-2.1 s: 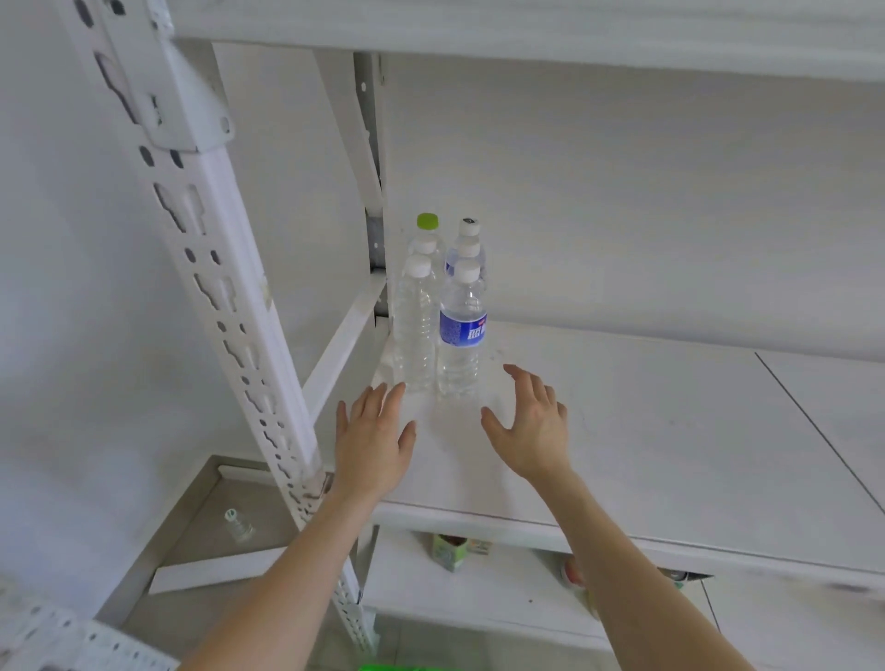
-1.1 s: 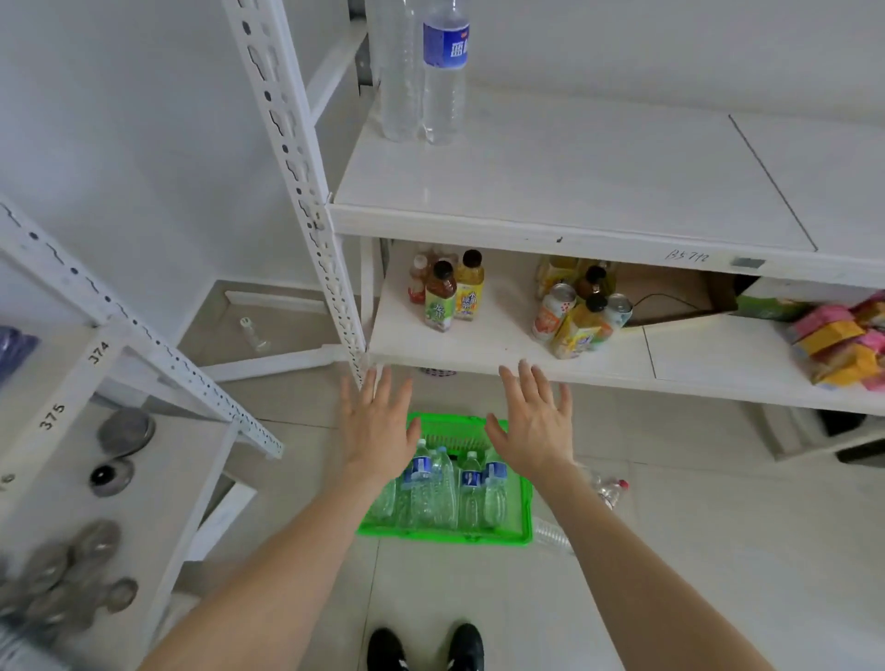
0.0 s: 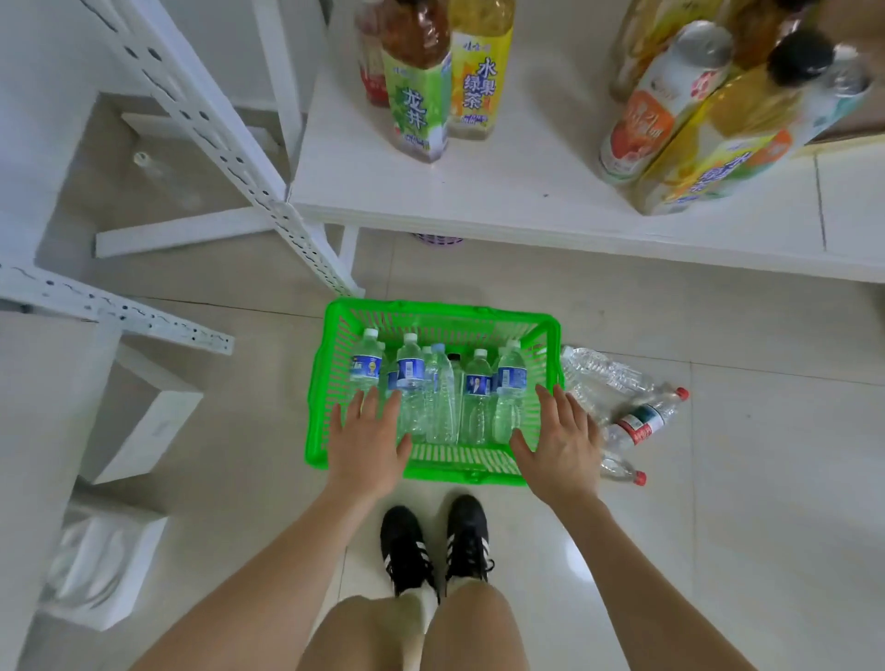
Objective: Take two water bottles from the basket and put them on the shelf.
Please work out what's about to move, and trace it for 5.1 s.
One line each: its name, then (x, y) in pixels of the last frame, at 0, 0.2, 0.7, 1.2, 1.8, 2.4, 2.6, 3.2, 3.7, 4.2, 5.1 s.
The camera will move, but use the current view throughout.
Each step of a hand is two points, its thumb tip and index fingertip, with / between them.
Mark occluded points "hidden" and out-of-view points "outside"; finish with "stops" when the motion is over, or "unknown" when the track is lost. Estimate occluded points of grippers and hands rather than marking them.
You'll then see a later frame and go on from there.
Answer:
unlabeled clear water bottle with blue cap: (440, 396) (440, 396) (440, 396) (439, 385) (447, 404) (424, 421) (423, 429) (401, 491) outside hidden hidden
blue-label water bottle with white cap: (510, 392) (510, 392) (510, 392) (494, 392) (494, 396) (495, 408) (501, 406) (511, 472) outside hidden hidden
left hand: (408, 430)/(393, 385) (425, 418)/(408, 384) (458, 406)/(424, 382) (463, 407)/(423, 383) (465, 414)/(446, 392) (439, 432)/(404, 408) (443, 444)/(399, 412) (431, 564)/(382, 460) outside/(252, 632) unknown
right hand: (515, 428)/(543, 386) (500, 409)/(525, 376) (489, 395)/(519, 375) (478, 376)/(510, 366) (481, 381)/(501, 365) (480, 391)/(501, 369) (485, 387)/(502, 364) (490, 447)/(513, 393) outside/(535, 502) unknown

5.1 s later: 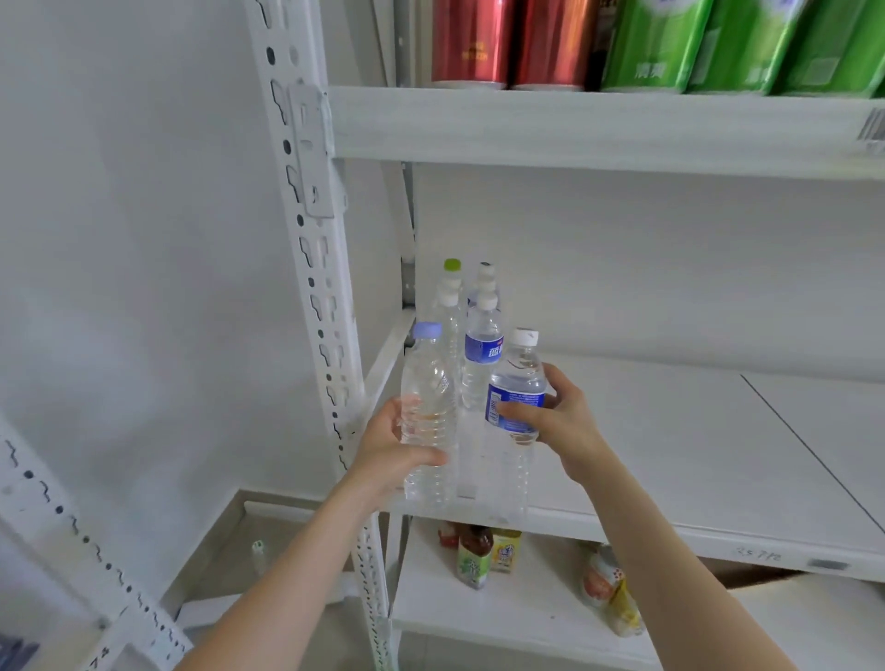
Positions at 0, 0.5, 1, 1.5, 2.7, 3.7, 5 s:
unlabeled clear water bottle with blue cap: (429, 414) (433, 394) (438, 381) stops
blue-label water bottle with white cap: (513, 423) (491, 389) (485, 375) stops
left hand: (446, 461)/(426, 407) (446, 431)/(428, 391) (449, 415)/(435, 377) (450, 411)/(436, 367) (443, 530)/(428, 476) outside outside
right hand: (499, 410)/(514, 369) (476, 388)/(497, 347) (469, 376)/(491, 337) (467, 375)/(489, 335) (522, 503)/(538, 458) outside outside

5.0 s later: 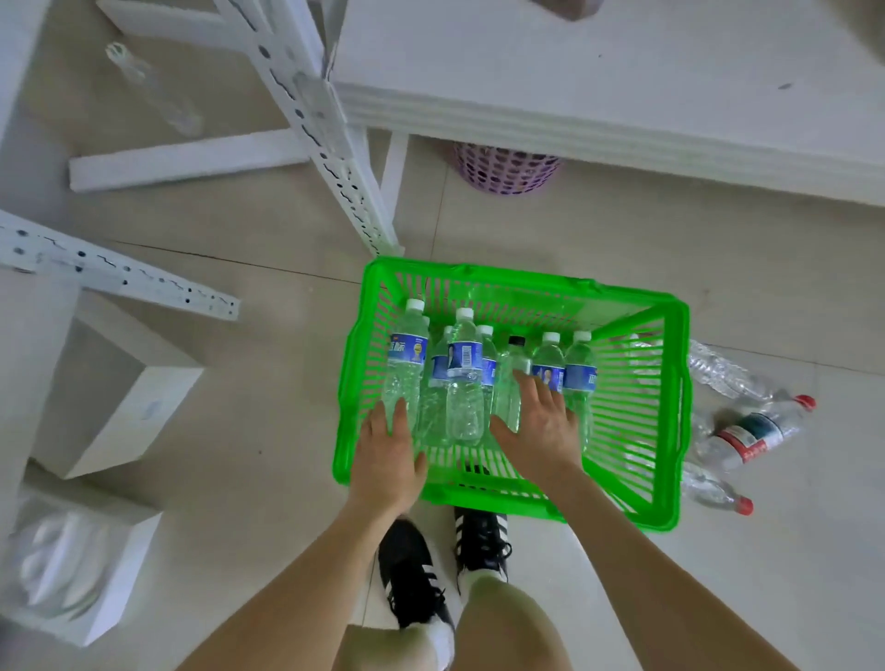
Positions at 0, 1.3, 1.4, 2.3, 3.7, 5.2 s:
blue-label water bottle with gold emblem: (404, 365) (422, 378) (419, 384) (414, 448) hidden hidden
blue-label water bottle with white cap: (465, 376) (478, 383) (482, 388) (558, 425) hidden hidden
left hand: (424, 447)/(395, 395) (439, 421)/(411, 400) (442, 423)/(405, 400) (478, 507)/(403, 447) unknown
right hand: (490, 416)/(517, 369) (469, 369)/(486, 352) (473, 374)/(487, 353) (525, 393)/(533, 351) unknown

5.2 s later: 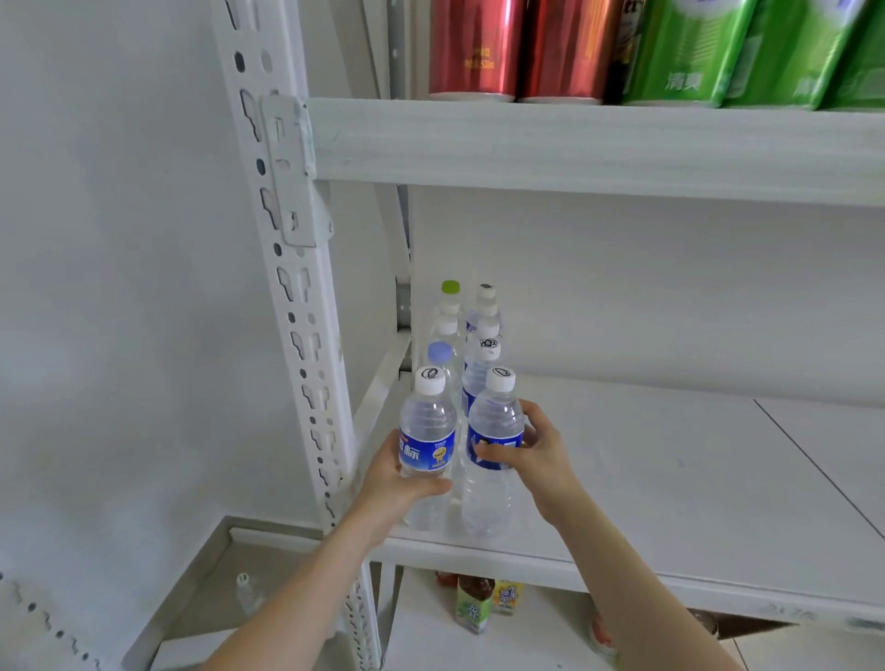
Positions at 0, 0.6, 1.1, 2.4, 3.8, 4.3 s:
left hand: (453, 486)/(430, 437) (453, 479)/(432, 430) (442, 488)/(418, 445) (426, 650)/(414, 578) outside outside
right hand: (478, 455)/(495, 408) (474, 446)/(496, 396) (470, 440)/(493, 419) (522, 594)/(540, 537) outside outside

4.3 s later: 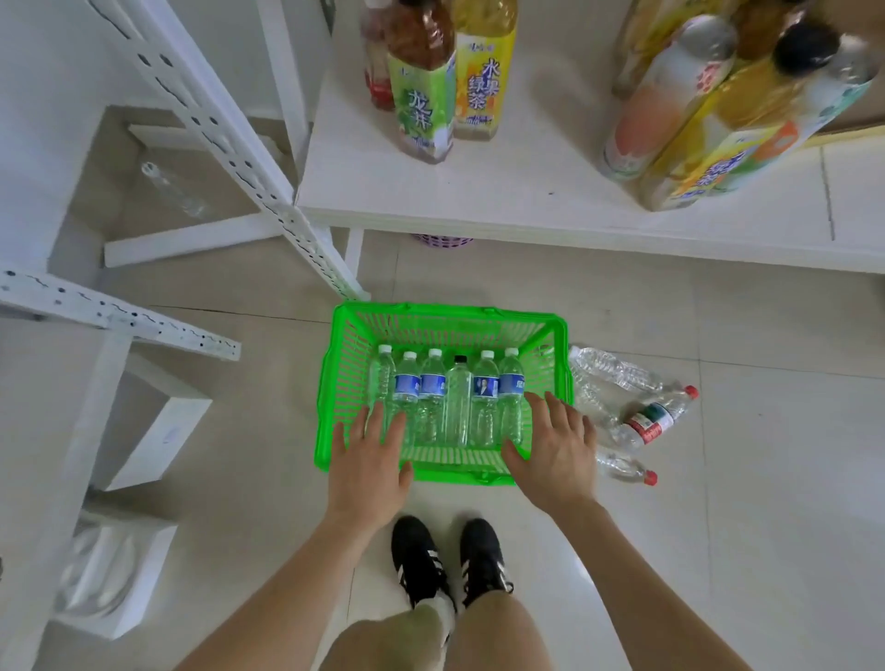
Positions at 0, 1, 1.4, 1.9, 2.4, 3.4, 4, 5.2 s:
blue-label water bottle with white cap: (405, 396) (405, 396) (407, 395) (409, 395) (408, 390) (385, 422) hidden hidden
blue-label water bottle with white cap: (484, 398) (484, 398) (480, 397) (476, 399) (479, 398) (518, 417) outside hidden
left hand: (410, 459)/(398, 407) (423, 383)/(403, 357) (423, 385)/(401, 355) (422, 397)/(410, 375) (420, 404)/(408, 384) (409, 427)/(393, 401) (634, 484)/(544, 380) unknown
right hand: (506, 438)/(530, 394) (472, 375)/(491, 353) (474, 374)/(494, 349) (468, 390)/(480, 365) (469, 399)/(483, 375) (512, 399)/(529, 373) outside unknown

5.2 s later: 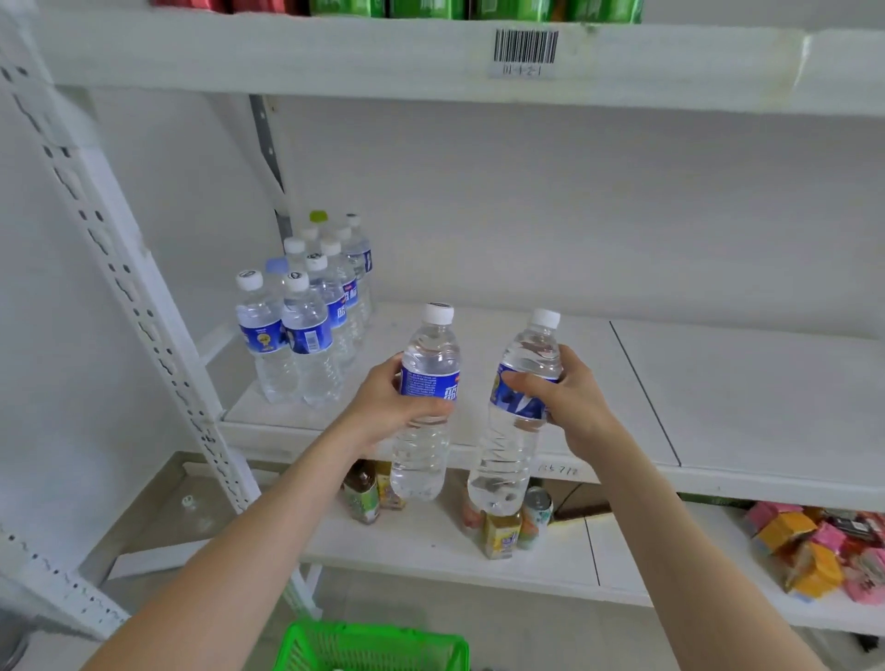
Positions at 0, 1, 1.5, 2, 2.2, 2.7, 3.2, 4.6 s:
blue-label water bottle with white cap: (427, 403) (401, 302) (398, 288) (402, 288) (403, 283) stops
blue-label water bottle with white cap: (517, 412) (461, 304) (442, 287) (445, 288) (442, 285) (437, 281) stops
left hand: (453, 406)/(435, 365) (419, 301)/(406, 276) (416, 287)/(399, 262) (411, 321)/(385, 296) (411, 315)/(384, 288) (410, 316)/(381, 288) (400, 339)/(388, 322) outside
right hand: (504, 378)/(523, 352) (442, 287)/(462, 267) (421, 274)/(442, 251) (428, 316)/(443, 296) (425, 313)/(441, 293) (422, 312)/(437, 290) (448, 329)/(457, 306) outside

